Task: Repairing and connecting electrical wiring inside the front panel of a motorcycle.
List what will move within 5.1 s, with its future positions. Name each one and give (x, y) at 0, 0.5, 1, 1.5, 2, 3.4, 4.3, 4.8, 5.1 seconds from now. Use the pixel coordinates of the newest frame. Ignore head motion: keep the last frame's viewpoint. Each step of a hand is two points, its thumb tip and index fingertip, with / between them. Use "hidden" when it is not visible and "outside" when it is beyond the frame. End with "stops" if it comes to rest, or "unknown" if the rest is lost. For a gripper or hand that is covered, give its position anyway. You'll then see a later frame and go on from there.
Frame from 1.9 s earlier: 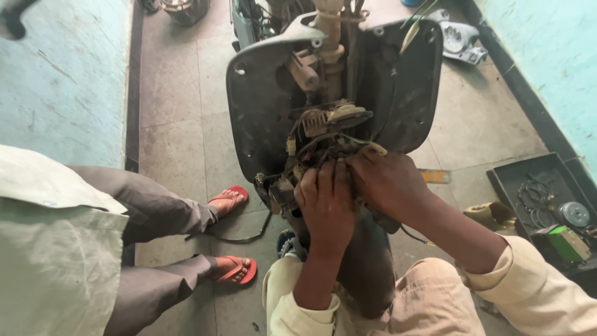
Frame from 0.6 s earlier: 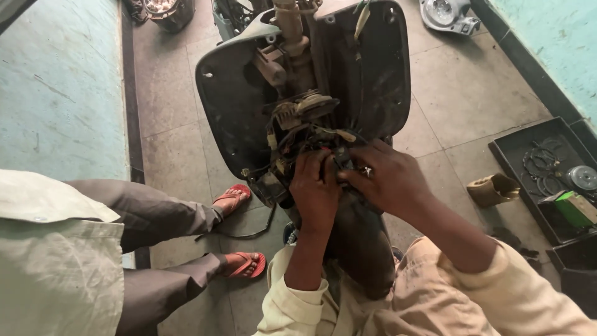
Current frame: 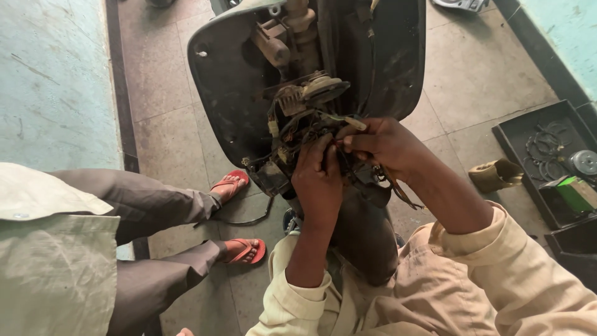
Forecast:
yellow-handled cutter: (388, 177) hidden hidden hidden (392, 180) (398, 195) (399, 199) (401, 193) hidden
left hand: (330, 146)/(328, 135) (334, 145)/(332, 137) (338, 145)/(333, 140) (340, 145)/(336, 145) (331, 146)/(322, 139) (336, 147)/(329, 143) (324, 151)/(319, 142) (344, 150)/(343, 138) (344, 146)/(342, 136)

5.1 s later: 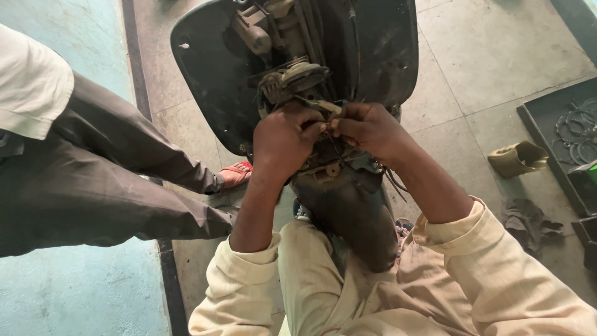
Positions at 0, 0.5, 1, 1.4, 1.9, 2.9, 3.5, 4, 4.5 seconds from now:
wiring harness with pale connectors: (310, 105) (306, 106) (305, 102) (307, 99) (304, 99) (296, 93) (294, 98) stops
red and black lead with rubber boot: (330, 131) (328, 127) (330, 123) (330, 119) (321, 115) (324, 128) stops
left hand: (323, 127)/(322, 116) (318, 115)/(313, 111) (319, 111)/(314, 108) (323, 109)/(317, 107) (311, 107)/(305, 110) (291, 106)/(286, 112) stops
right hand: (334, 124)/(333, 129) (336, 124)/(334, 129) (332, 126)/(325, 123) (331, 116)/(335, 120) (327, 115)/(337, 116) (326, 123)/(335, 118) (334, 137)/(321, 122) (331, 113)/(331, 103) (327, 104)/(326, 100)

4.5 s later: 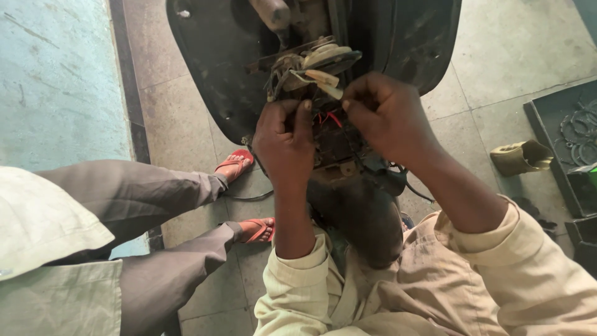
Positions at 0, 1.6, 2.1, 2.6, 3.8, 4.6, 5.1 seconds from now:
yellow-handled cutter: hidden hidden hidden hidden (463, 200) (485, 187) (498, 171)
red and black lead with rubber boot: (343, 133) (343, 133) (343, 133) (343, 133) (351, 140) (371, 127) (376, 111)
left hand: (306, 103)/(299, 111) (311, 99)/(305, 100) (302, 99)/(297, 104) (294, 102)/(290, 108) (299, 125)/(297, 119) (318, 150)/(316, 144) (321, 153)/(321, 146)

